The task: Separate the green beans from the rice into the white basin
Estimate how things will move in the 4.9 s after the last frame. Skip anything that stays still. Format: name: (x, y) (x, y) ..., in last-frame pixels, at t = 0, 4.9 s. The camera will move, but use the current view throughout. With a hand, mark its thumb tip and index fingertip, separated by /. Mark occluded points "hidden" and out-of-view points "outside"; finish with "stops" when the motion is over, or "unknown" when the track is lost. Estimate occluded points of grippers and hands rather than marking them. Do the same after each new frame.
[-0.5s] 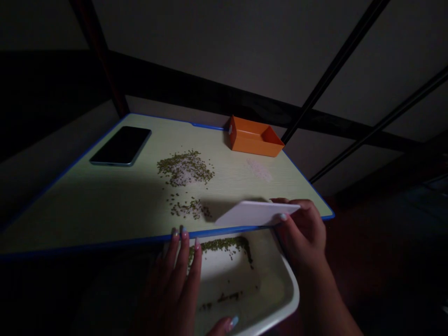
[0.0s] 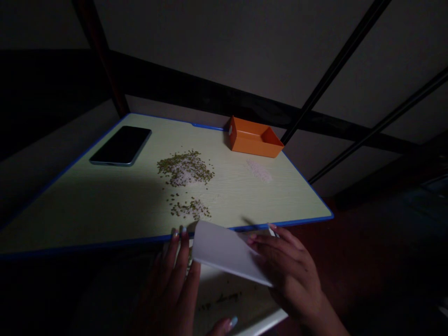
white plastic scraper card: (230, 252) (271, 205)
left hand: (216, 311)/(201, 266) (215, 305)/(202, 249)
right hand: (264, 258)/(251, 251) (293, 212)/(291, 213)

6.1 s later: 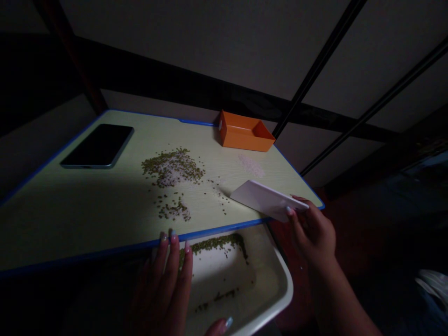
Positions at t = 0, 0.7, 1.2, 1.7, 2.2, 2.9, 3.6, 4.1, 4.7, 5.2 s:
white plastic scraper card: (266, 200) (266, 206) (260, 203) (264, 207) (264, 205) (263, 200) (256, 196) (254, 202) (253, 201) (266, 208)
right hand: (287, 211)/(285, 210) (289, 215)/(285, 218) (284, 211)/(279, 213) (286, 215)/(282, 218) (286, 215)/(283, 217) (281, 213)/(279, 213) (277, 207)/(274, 210) (277, 210)/(272, 212) (274, 210)/(269, 210) (288, 218)/(283, 219)

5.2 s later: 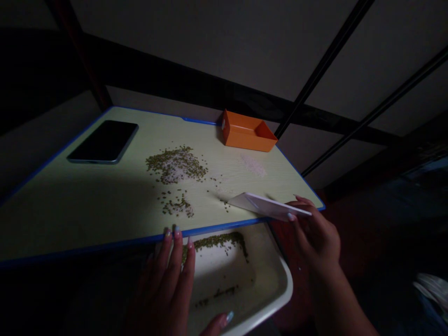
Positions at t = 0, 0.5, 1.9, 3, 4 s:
white plastic scraper card: (267, 206) (262, 207) (260, 213) (257, 208) (232, 213)
right hand: (289, 217)/(284, 218) (283, 217)/(278, 217) (276, 224)/(268, 222) (276, 218)/(270, 217) (257, 227)/(247, 224)

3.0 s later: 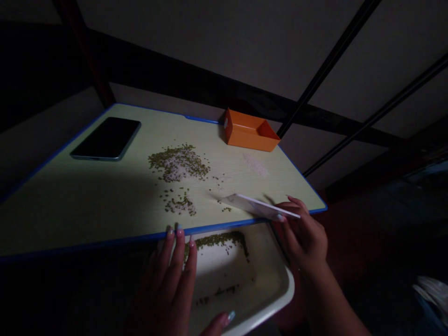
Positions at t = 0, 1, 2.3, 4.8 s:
white plastic scraper card: (259, 207) (235, 212) (240, 202) (238, 176)
right hand: (279, 218)/(272, 217) (259, 226)/(249, 223) (262, 218)/(254, 215) (256, 180)/(249, 181)

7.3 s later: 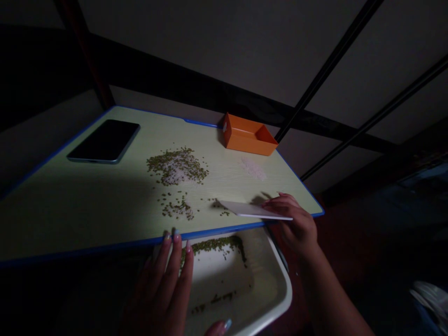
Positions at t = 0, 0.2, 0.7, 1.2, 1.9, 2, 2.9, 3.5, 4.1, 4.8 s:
white plastic scraper card: (253, 211) (253, 209) (255, 211) (251, 210) (246, 205) (247, 207) (249, 216) (244, 216) (247, 210) (249, 213)
right hand: (276, 216)/(265, 213) (274, 215)/(263, 212) (276, 217)/(266, 214) (274, 216)/(264, 213) (269, 211)/(259, 210) (269, 211)/(259, 210) (274, 219)/(262, 217) stops

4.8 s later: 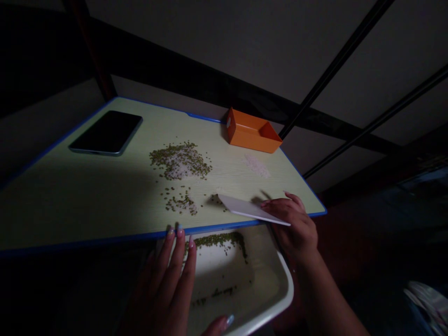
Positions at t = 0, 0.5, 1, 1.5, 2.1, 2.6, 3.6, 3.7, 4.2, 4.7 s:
white plastic scraper card: (252, 210) (248, 210) (247, 212) (244, 208) (246, 215) (243, 209) (239, 205) (238, 203) (253, 176) (259, 172)
right hand: (273, 218)/(263, 214) (272, 216)/(262, 214) (273, 218)/(260, 216) (270, 213)/(258, 211) (272, 218)/(259, 216) (267, 215)/(255, 212) (264, 211)/(251, 209) (263, 210)/(250, 209) (268, 189)/(259, 187) (275, 185)/(267, 185)

